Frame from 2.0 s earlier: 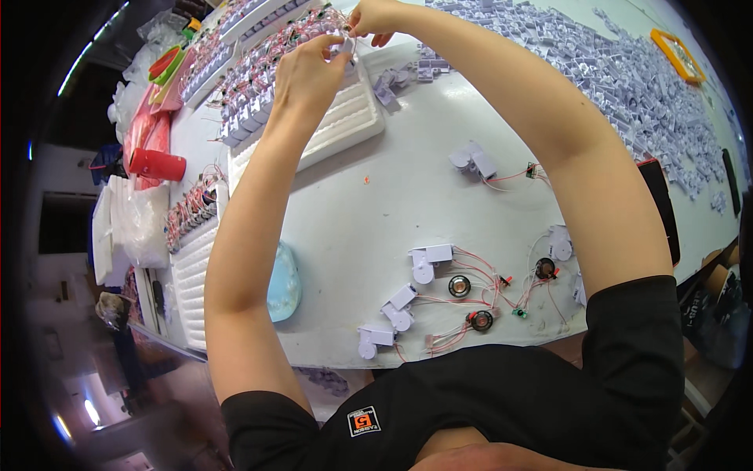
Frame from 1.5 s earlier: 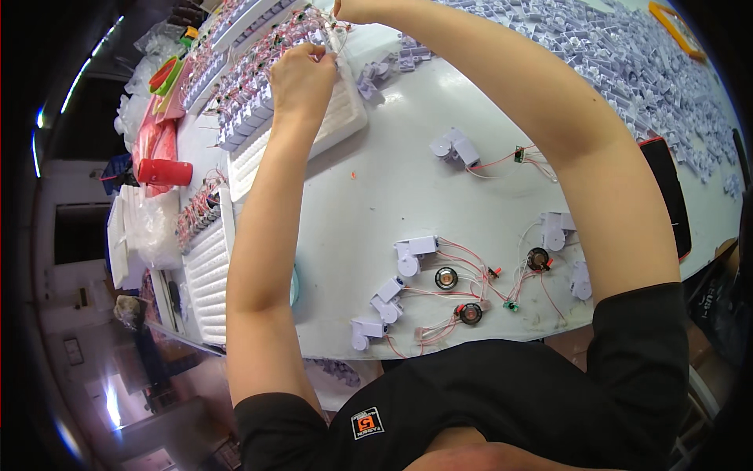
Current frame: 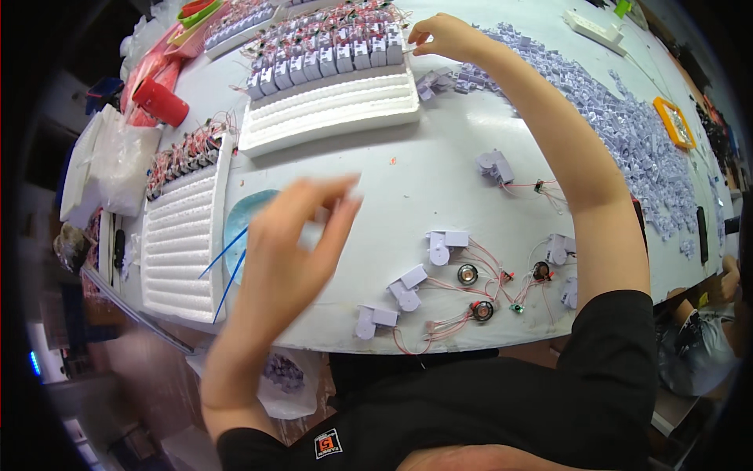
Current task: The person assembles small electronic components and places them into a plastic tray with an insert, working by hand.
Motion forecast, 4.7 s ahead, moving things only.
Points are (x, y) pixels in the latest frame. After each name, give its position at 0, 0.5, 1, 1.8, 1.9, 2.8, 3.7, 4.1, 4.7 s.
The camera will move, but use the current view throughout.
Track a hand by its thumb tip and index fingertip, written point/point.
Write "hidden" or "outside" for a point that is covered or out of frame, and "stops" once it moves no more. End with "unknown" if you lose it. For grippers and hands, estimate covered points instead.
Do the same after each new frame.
lavender gearbox with wires and speaker: (394, 51) (374, 51) (365, 50) (378, 48) (379, 52) (391, 53) stops
left hand: (346, 205)/(348, 182) (385, 58)/(399, 39) (376, 60)/(391, 39) (381, 53)/(380, 42) (380, 51)/(379, 40) (240, 101)/(251, 80) (290, 75)/(319, 53) (321, 61)/(355, 41) (188, 84)/(189, 19)
right hand: (416, 52)/(412, 42) (387, 63)/(382, 60) (368, 34)/(366, 28) (394, 23)/(384, 21) (399, 20)/(388, 18) (580, 325)/(589, 308) (612, 316)/(621, 288) stops

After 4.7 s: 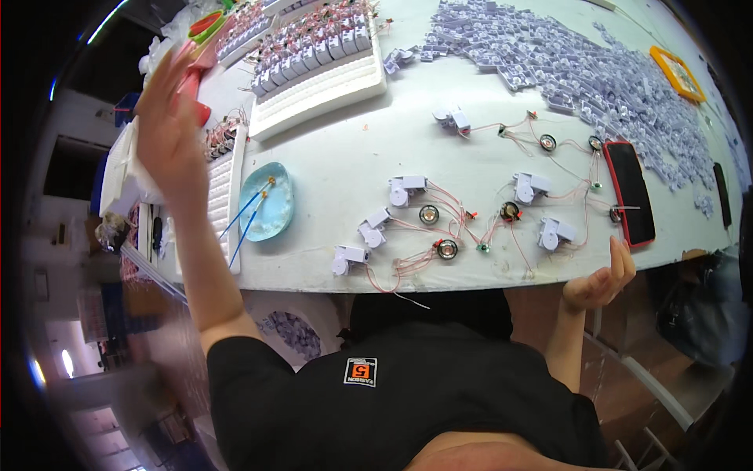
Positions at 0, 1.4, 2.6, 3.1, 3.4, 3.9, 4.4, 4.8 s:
lavender gearbox with wires and speaker: (453, 120) (376, 73) (234, 66) hidden hidden hidden hidden hidden
left hand: (185, 92)/(176, 56) (329, 105)/(332, 97) (214, 64)/(226, 66) (204, 53)/(211, 50) (195, 37)/(199, 33) (194, 59)/(193, 53) (201, 84)/(200, 79) (212, 90)/(210, 84)
right hand: (606, 270)/(615, 238) (392, 81)/(383, 57) (252, 74)/(247, 65) (266, 68)/(273, 28) (292, 99)/(290, 69) (272, 95)/(277, 90) (256, 94)/(252, 92) (269, 96)/(259, 94)

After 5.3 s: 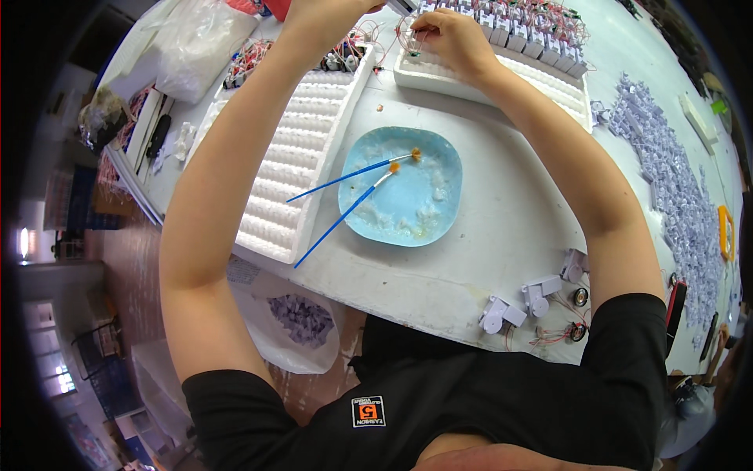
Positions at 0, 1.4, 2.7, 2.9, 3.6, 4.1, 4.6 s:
lavender gearbox with wires and speaker: (402, 5) (386, 6) (415, 18) (417, 29) (422, 31) (404, 31) (398, 33)
left hand: outside outside (414, 30)/(404, 15) (418, 30)/(405, 17) (412, 31)/(400, 18) (414, 34)/(402, 23) (404, 26)/(394, 18)
right hand: (421, 36)/(416, 26) (433, 41)/(412, 33) (443, 2)/(440, 3) outside (522, 3)/outside (631, 142)/(632, 119) (572, 383)/(563, 372)

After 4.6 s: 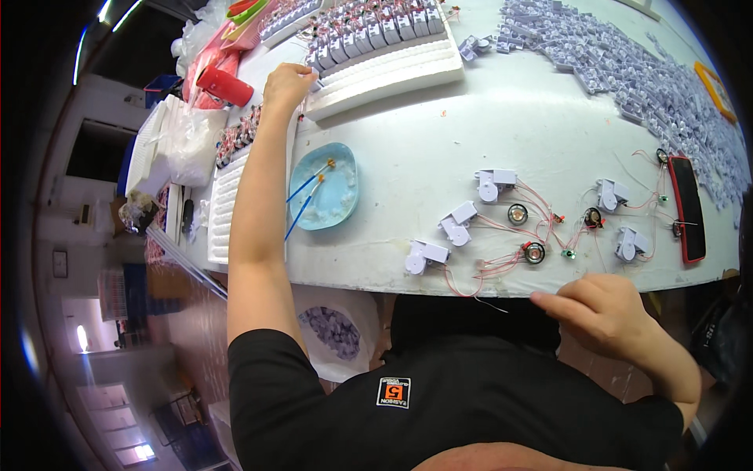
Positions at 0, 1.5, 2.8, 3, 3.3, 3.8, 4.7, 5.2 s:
lavender gearbox with wires and speaker: (424, 256) (424, 256) hidden hidden outside hidden hidden hidden
left hand: (314, 75)/(308, 72) (417, 261)/(411, 232) outside outside outside (253, 7)/(257, 7) (254, 35)/(253, 32) (261, 44)/(260, 39)
right hand: (561, 318)/(534, 305) (534, 276)/(524, 261) outside outside outside (331, 60)/(340, 38) (327, 74)/(330, 71) (327, 72)/(332, 74)

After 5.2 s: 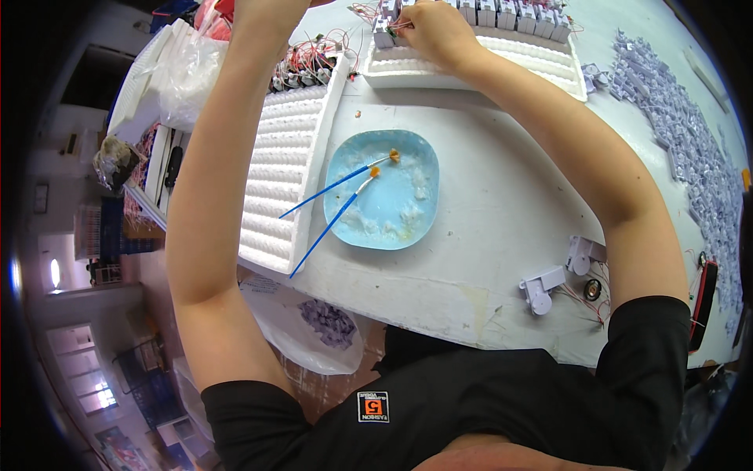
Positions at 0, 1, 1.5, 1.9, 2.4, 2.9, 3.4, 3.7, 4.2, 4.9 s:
lavender gearbox with wires and speaker: hidden outside (395, 15) (391, 7) (385, 26) (387, 29) (386, 28) (392, 31) (390, 31) (399, 33)
left hand: outside outside (403, 22)/(384, 12) (404, 24)/(384, 13) (392, 30)/(374, 21) (403, 33)/(379, 23) (403, 36)/(384, 25) (395, 28)/(383, 21) (389, 23)/(378, 19) (529, 297)/(540, 267)
right hand: (396, 28)/(401, 32) outside (402, 8)/(397, 6) outside unknown

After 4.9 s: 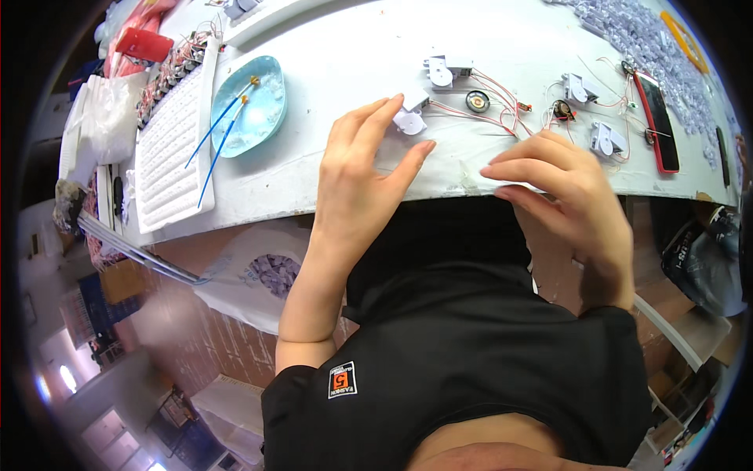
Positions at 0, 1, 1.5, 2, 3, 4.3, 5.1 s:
lavender gearbox with wires and speaker: (409, 114) outside hidden outside outside outside outside
left hand: (411, 139)/(399, 100) outside unknown
right hand: (502, 191)/(494, 172) outside unknown

